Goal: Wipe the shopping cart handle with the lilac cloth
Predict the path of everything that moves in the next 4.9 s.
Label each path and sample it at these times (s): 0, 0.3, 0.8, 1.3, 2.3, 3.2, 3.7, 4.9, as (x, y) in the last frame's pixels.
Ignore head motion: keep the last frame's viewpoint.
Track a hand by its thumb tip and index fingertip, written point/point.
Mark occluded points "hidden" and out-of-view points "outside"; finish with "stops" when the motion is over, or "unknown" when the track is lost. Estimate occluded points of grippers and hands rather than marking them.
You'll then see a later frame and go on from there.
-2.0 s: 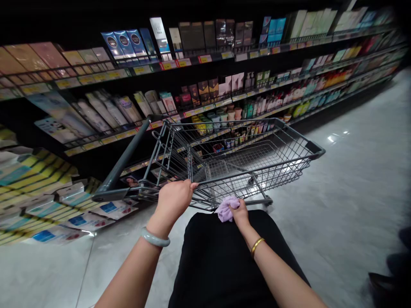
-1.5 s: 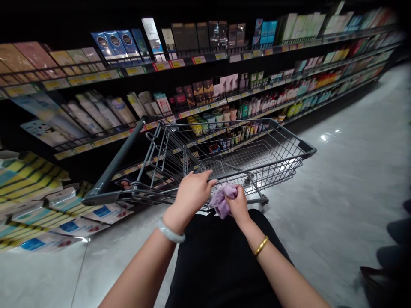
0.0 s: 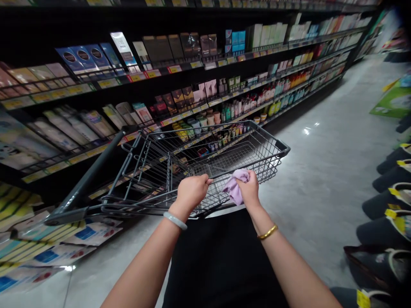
metal shopping cart: (189, 171) (190, 172) (191, 173) (191, 170) (195, 169) (191, 171) (193, 172) (218, 160)
lilac cloth: (236, 186) (241, 194) (243, 183) (247, 183) (258, 186) (264, 198) hidden (322, 188)
left hand: (210, 181)/(205, 185) (210, 182)/(204, 187) (207, 182)/(200, 187) (207, 181)/(200, 187) (252, 177)/(237, 177) (243, 189)/(230, 186) (246, 191)/(234, 188) (263, 186)/(244, 183)
right hand: (237, 180)/(242, 174) (242, 188)/(247, 184) (245, 177)/(250, 171) (249, 179)/(254, 172) (260, 180)/(266, 178) (267, 195)/(272, 191) unknown

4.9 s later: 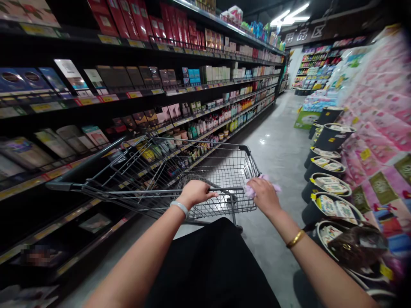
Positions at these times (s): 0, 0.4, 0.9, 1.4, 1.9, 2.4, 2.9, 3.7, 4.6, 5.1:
metal shopping cart: (180, 178) (189, 176) (191, 174) (193, 171) (198, 168) (203, 167) stops
lilac cloth: (258, 187) (264, 192) (268, 195) (260, 205) (253, 201) (248, 188) (231, 186) (248, 173) (236, 203) (238, 205)
left hand: (219, 195)/(205, 195) (216, 186)/(205, 192) (261, 195)/(256, 189) (255, 196)/(253, 188) (249, 194)/(244, 188) (233, 190)/(226, 190) (214, 184)/(211, 193) (233, 195)/(222, 199) (226, 200)/(216, 205) (225, 200)/(216, 206)
right hand: (256, 192)/(246, 185) (266, 196)/(264, 187) (268, 197)/(271, 190) (261, 196)/(263, 195) (256, 200)/(257, 194) (249, 190)/(251, 179) (235, 192)/(227, 187) (248, 180)/(240, 173) (237, 205)/(238, 197) (239, 198)/(240, 195)

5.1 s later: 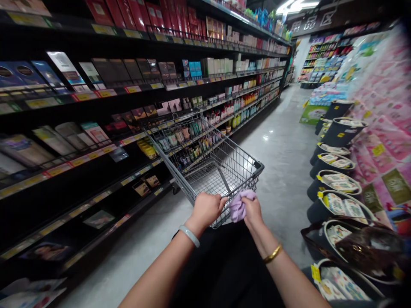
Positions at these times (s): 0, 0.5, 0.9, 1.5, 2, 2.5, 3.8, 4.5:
metal shopping cart: (204, 164) (204, 163) (207, 165) (215, 168) (220, 167) (225, 168) (219, 161) (213, 160)
lilac cloth: (241, 204) (239, 215) (251, 209) (258, 217) (268, 209) (263, 212) (255, 184) (234, 194)
left hand: (227, 200)/(217, 206) (225, 202)/(215, 208) (227, 211)/(217, 217) (233, 217)/(222, 221) (231, 213)/(220, 217) (218, 204)/(208, 206) (243, 191)/(234, 196) (219, 190)/(211, 197)
right hand: (242, 197)/(244, 193) (240, 209)/(242, 207) (252, 201)/(255, 198) (259, 212)/(261, 208) (265, 211)/(269, 204) (264, 210)/(266, 203) (255, 194)/(254, 183) (232, 204)/(230, 195)

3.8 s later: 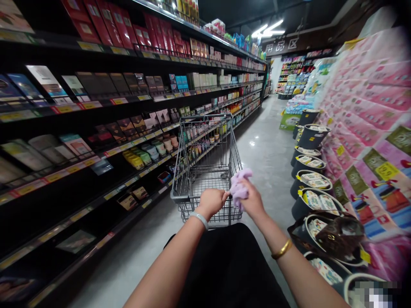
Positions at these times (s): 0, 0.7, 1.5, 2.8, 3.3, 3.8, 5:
metal shopping cart: (207, 167) (201, 167) (199, 170) (198, 167) (199, 167) (203, 168) (219, 170)
lilac cloth: (240, 187) (222, 197) (217, 182) (221, 194) (218, 194) (215, 195) hidden
left hand: (230, 193)/(222, 200) (207, 195)/(200, 202) (205, 195)/(205, 204) (214, 195)/(209, 200) (209, 203)/(203, 204) (202, 212)/(196, 212) (206, 193)/(199, 198)
right hand: (240, 195)/(239, 185) (220, 207)/(217, 198) (217, 194)/(209, 189) (217, 202)/(219, 191) unknown

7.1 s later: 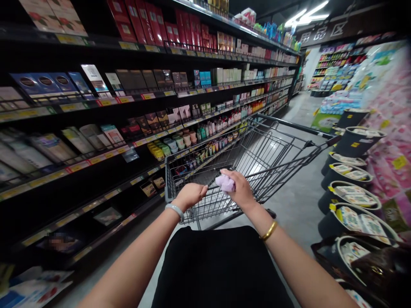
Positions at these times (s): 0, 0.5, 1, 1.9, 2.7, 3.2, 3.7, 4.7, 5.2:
metal shopping cart: (243, 171) (243, 170) (244, 170) (244, 168) (251, 177) (249, 177) (245, 177) (244, 173) (242, 171)
lilac cloth: (225, 182) (225, 187) (234, 185) (242, 198) (246, 207) (251, 207) (308, 193) (252, 215) (258, 210)
left hand: (208, 187)/(202, 198) (207, 189)/(200, 200) (218, 182)/(212, 191) (225, 182)/(216, 196) (215, 190)/(207, 201) (244, 191)/(236, 199) (240, 193)/(231, 199) (237, 188)/(227, 194) (230, 184)/(220, 190)
right hand: (227, 185)/(221, 172) (227, 187)/(222, 184) (234, 186)/(225, 181) (245, 195)/(250, 187) (250, 207)/(253, 198) (253, 209)/(254, 199) (307, 193)/(304, 185) (251, 208)/(251, 207) (263, 213)/(261, 205)

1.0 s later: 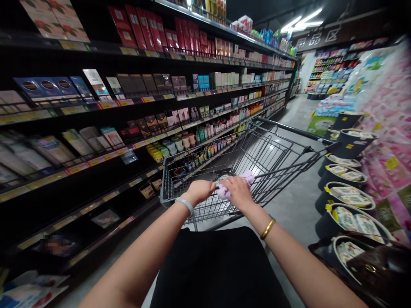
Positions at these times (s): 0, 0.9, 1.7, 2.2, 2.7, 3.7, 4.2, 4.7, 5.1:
metal shopping cart: (241, 171) (241, 169) (248, 178) (245, 178) (242, 177) (241, 174) (239, 172) (236, 173) (231, 174)
lilac cloth: (231, 186) (239, 198) (243, 208) (248, 207) (302, 192) (249, 216) (255, 210) (287, 200) (278, 192)
left hand: (216, 183)/(210, 192) (223, 183)/(214, 197) (213, 191)/(205, 202) (241, 191)/(233, 200) (237, 193)/(228, 199) (234, 189)/(225, 194) (227, 185)/(218, 191) (220, 179)/(214, 186) (261, 182)/(259, 170)
right hand: (232, 187)/(223, 182) (242, 195)/(247, 188) (247, 207)/(250, 198) (249, 209)/(251, 199) (301, 193)/(298, 185) (248, 208)/(249, 208) (260, 213)/(258, 206) (291, 200)/(295, 193) (287, 194)/(281, 188)

